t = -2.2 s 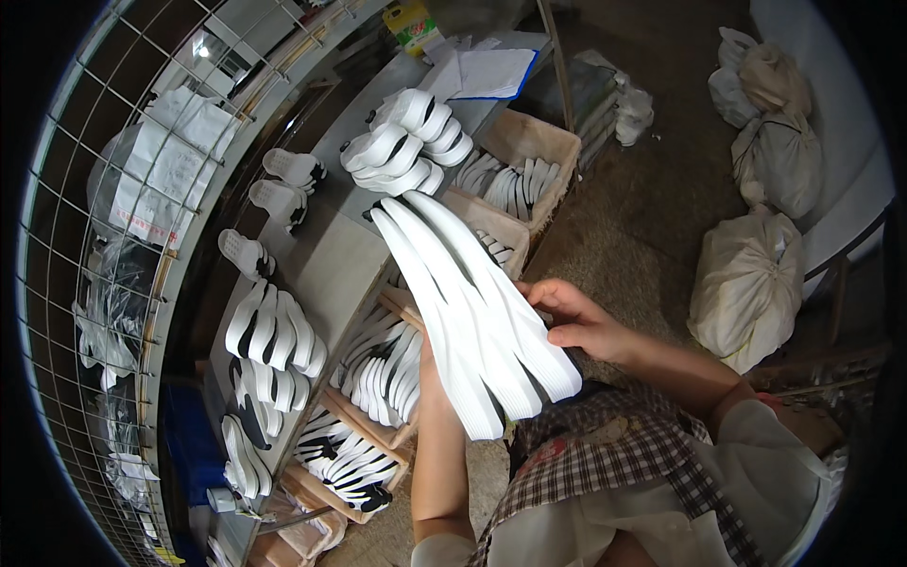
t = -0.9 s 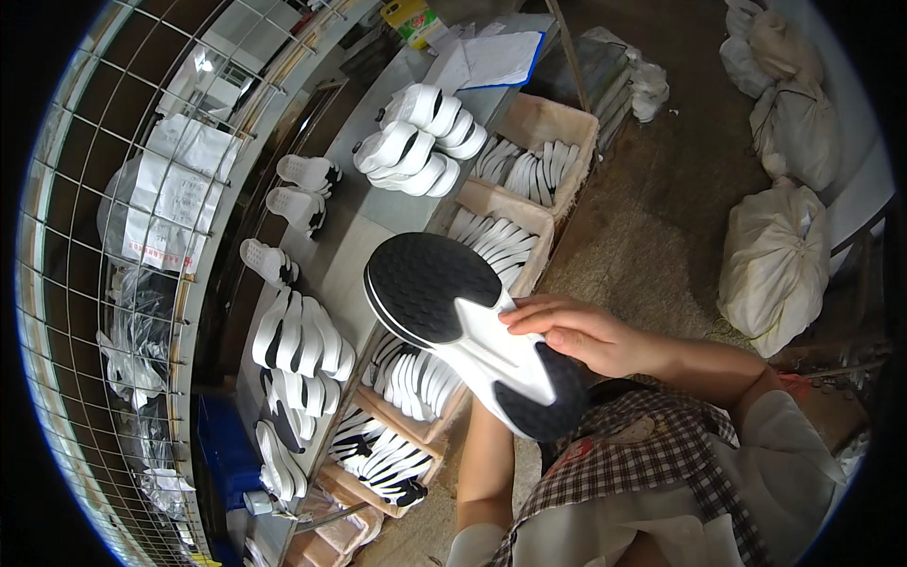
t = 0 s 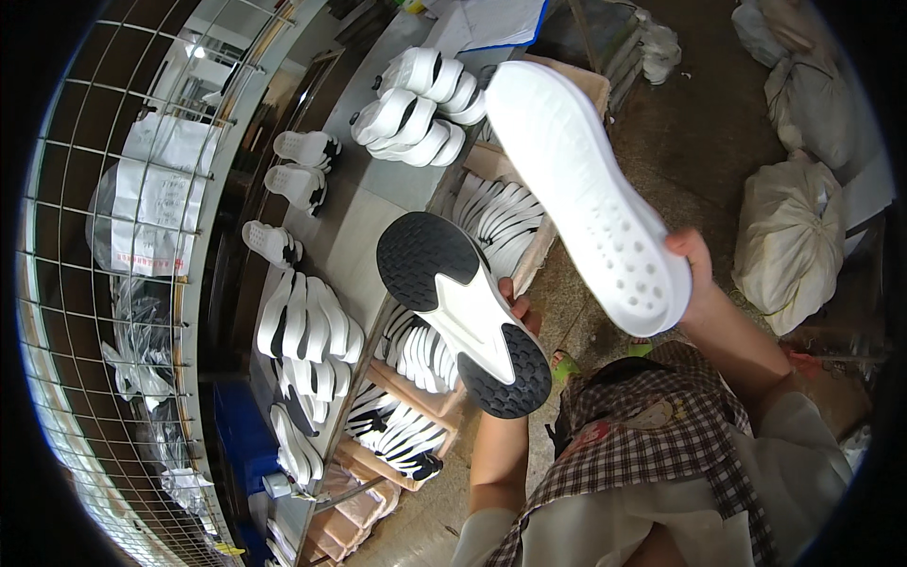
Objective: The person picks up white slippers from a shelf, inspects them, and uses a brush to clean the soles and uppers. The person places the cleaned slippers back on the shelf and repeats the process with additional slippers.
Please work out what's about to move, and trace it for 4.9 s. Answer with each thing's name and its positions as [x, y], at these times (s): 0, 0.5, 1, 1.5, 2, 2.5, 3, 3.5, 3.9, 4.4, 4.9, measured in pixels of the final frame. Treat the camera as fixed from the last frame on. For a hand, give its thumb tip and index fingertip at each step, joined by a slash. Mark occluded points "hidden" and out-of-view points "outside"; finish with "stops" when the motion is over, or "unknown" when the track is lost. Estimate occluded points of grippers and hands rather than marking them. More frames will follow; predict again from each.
stack of three white soles: [465, 315] [528, 285] [453, 328] [525, 306] [506, 317] [514, 310] [517, 297] [549, 282] [574, 274] [569, 307] [530, 255]
white shoe sole: [302, 377] [302, 377] [302, 377] [302, 377] [302, 377] [302, 377] [301, 388] [411, 435] [460, 372] [535, 317] [516, 232]
left hand: [464, 319]/[497, 286] [504, 296]/[524, 273] [439, 325]/[465, 294] [498, 303]/[509, 276] [414, 345]/[402, 333] [299, 368]/[313, 364] [297, 391]/[306, 382] [421, 462]/[417, 433] [471, 401]/[454, 371] [540, 325]/[526, 305] [503, 262]/[495, 235]
right hand: [670, 245]/[603, 206] [601, 311]/[566, 257] [646, 267]/[593, 267] [602, 329]/[557, 279] [525, 302]/[502, 296] [519, 286]/[495, 286] [511, 273]/[483, 269] [530, 265]/[498, 264] [562, 260]/[526, 255] [582, 287]/[562, 286] [547, 262]/[558, 244]

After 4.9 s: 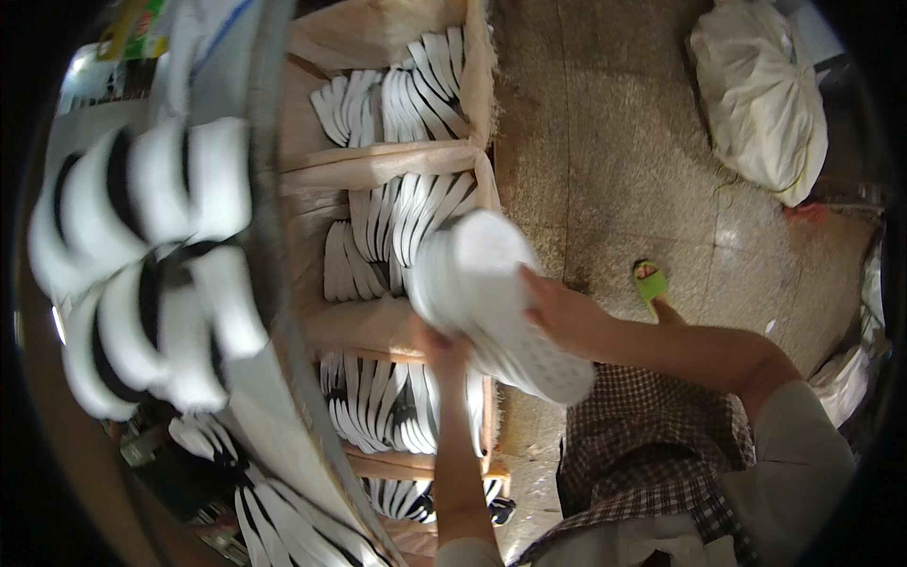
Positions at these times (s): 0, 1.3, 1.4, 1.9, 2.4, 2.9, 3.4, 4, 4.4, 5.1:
stack of four white soles: [298, 524] [298, 524] [298, 524] [298, 524] [304, 531] [370, 546] [497, 547] [608, 467] [675, 450] [438, 347]
left hand: [458, 326]/[426, 298] [471, 344]/[436, 322] [518, 396]/[500, 372] outside [280, 546]/[280, 527] outside/[357, 544] outside/[441, 532] outside/[518, 527] [588, 554]/[563, 435] [452, 428]/[430, 409]
right hand: [526, 313]/[526, 268] [535, 380]/[533, 379] [568, 403]/[563, 400] [507, 471]/[497, 456] [342, 528]/[346, 501] [378, 550]/[392, 506] [527, 544]/[459, 438] [601, 393]/[560, 373] [644, 412]/[622, 393] [647, 257]/[643, 254]

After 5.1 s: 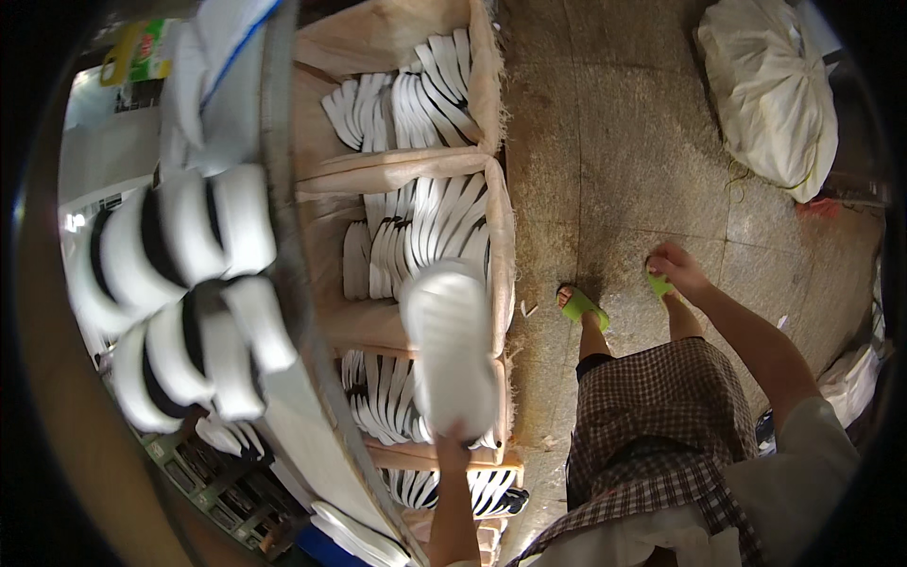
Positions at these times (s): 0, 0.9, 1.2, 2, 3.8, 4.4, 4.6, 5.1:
stack of four white soles: [451, 347] [359, 229] [359, 229] hidden hidden hidden hidden hidden
white shoe sole: [221, 485] [221, 485] [221, 485] [221, 485] [460, 539] [494, 533] [485, 537] [452, 559]
white shoe sole: [238, 463] [238, 463] [238, 463] [238, 463] [498, 537] [535, 535] [524, 535] [490, 553]
white shoe sole: [249, 452] [249, 452] [249, 452] [249, 452] [562, 490] [578, 489] [573, 486] [546, 496]
left hand: [463, 422]/[444, 405] [359, 269]/[339, 249] [520, 364]/[505, 335] [249, 446]/[266, 441] [477, 541]/[503, 509] [520, 533]/[545, 502] [506, 539]/[506, 488] [490, 535]/[487, 478]
right hand: [652, 261]/[649, 257] [683, 331]/[684, 328] [670, 311]/[668, 310] [706, 285]/[703, 276] outside/[485, 487] [539, 482]/[523, 452] [545, 559]/[506, 495] outside

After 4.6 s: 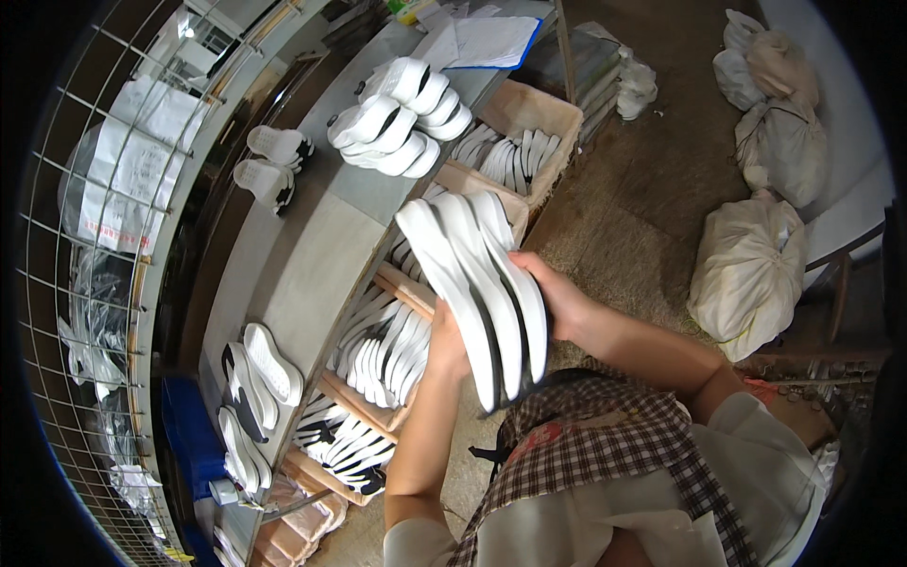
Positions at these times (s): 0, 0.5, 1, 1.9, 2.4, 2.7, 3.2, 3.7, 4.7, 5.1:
white shoe sole: [451, 301] [429, 293] [432, 289] [385, 360] [317, 412] [311, 401] [292, 400] [283, 421] [237, 499] [233, 506]
white shoe sole: [483, 291] [468, 271] [471, 266] [418, 320] [371, 358] [360, 349] [333, 353] [304, 364] [306, 414] [307, 417]
white shoe sole: [517, 283] [510, 254] [514, 249] [444, 287] [395, 326] [368, 334] [326, 346] [285, 361] [297, 377] [300, 381]
red pen: hidden hidden hidden hidden hidden hidden [460, 396] [336, 406] [308, 517] [317, 522]
left hand: [472, 289]/[480, 278] [470, 274]/[479, 259] [475, 268]/[485, 252] [405, 323]/[425, 302] [331, 384]/[339, 359] [306, 406]/[304, 388] [302, 409]/[281, 415] [297, 428]/[279, 437] [293, 447]/[291, 421] [294, 450]/[291, 424]
right hand: [511, 253]/[485, 266] [536, 255]/[515, 224] [547, 258]/[522, 221] [493, 284]/[476, 287] [526, 420]/[534, 404] [505, 419]/[521, 398] [467, 405]/[481, 402] [353, 420]/[369, 424] [318, 494]/[291, 495] [323, 498]/[301, 494]

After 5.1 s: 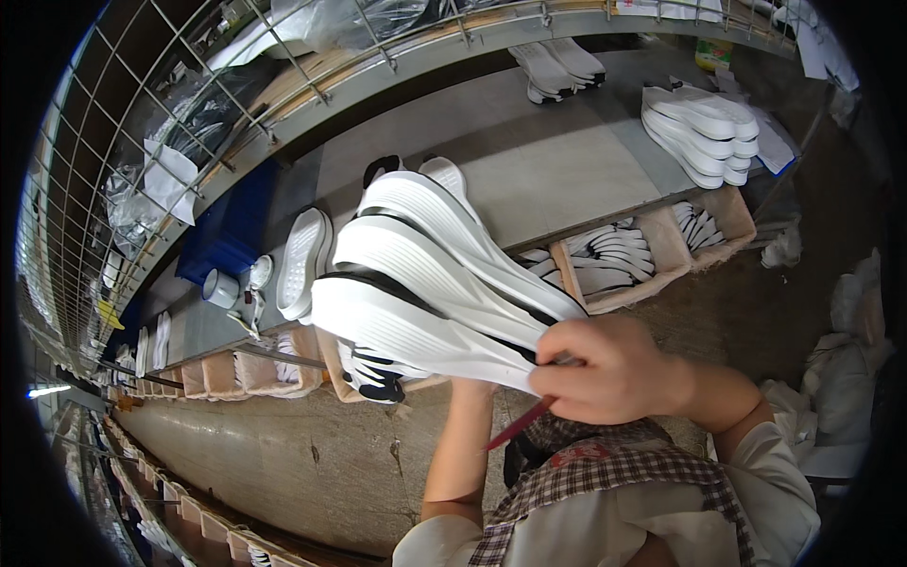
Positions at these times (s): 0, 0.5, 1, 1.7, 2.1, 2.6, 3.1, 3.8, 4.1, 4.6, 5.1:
white shoe sole: [421, 337] [443, 330] [413, 273] [379, 196] [380, 204] stops
white shoe sole: [442, 286] [473, 288] [547, 267] [587, 261] [525, 273] [533, 290] [563, 289] [558, 288] [559, 281] [549, 286] [534, 296]
white shoe sole: [475, 248] [500, 258] [559, 265] [579, 260] [560, 247] [574, 258] [607, 258] [606, 288] [599, 271] [583, 265] [567, 271]
red pen: [520, 422] [560, 338] [616, 292] [659, 287] [633, 324] [650, 347] [669, 297] [694, 278] [684, 295] [668, 333] [646, 304]
left hand: [468, 312]/[478, 281] [468, 308]/[481, 290] [384, 285]/[404, 288] [389, 201]/[363, 175] [543, 260]/[555, 238] [551, 267]/[569, 243] [590, 287]/[593, 261] [579, 275]/[591, 258] [570, 277]/[538, 235] [566, 300]/[533, 241] [553, 307]/[519, 247]
right hand: [555, 392]/[545, 373] [551, 384]/[562, 287] [591, 318]/[592, 269] [627, 318]/[616, 275] [599, 357]/[613, 291] [617, 384]/[628, 313] [636, 334]/[629, 276] [651, 285]/[633, 266] [649, 303]/[626, 277] [627, 350]/[620, 300] [618, 359]/[614, 311]

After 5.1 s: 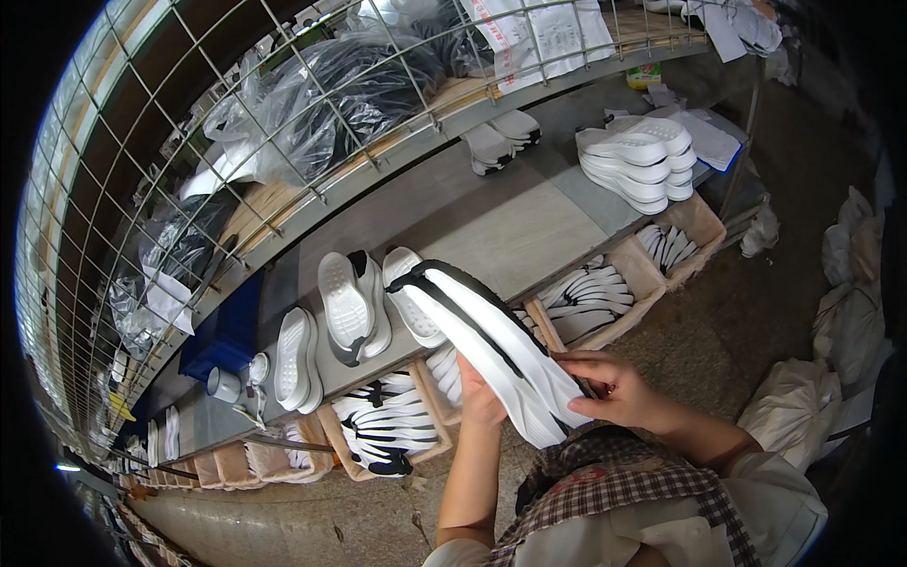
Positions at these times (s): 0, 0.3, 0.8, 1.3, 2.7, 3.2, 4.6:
white shoe sole: [485, 364] [482, 371] [499, 339] [486, 341] [460, 360] [328, 305] [337, 304]
white shoe sole: [510, 337] [507, 347] [515, 300] [503, 308] [502, 331] [517, 308] [505, 327]
red pen: [584, 352] [563, 339] [523, 317] [569, 312] hidden hidden hidden
left hand: [504, 371]/[469, 323] [503, 377]/[495, 325] [521, 357]/[470, 332] [509, 357]/[462, 333] [444, 356]/[448, 345] [313, 301]/[314, 309] [477, 365]/[484, 311]
right hand: [572, 404]/[558, 364] [567, 406]/[554, 367] [548, 339]/[549, 357] [578, 338]/[565, 345] [554, 397]/[540, 357] [559, 401]/[552, 340] [568, 423]/[572, 358]

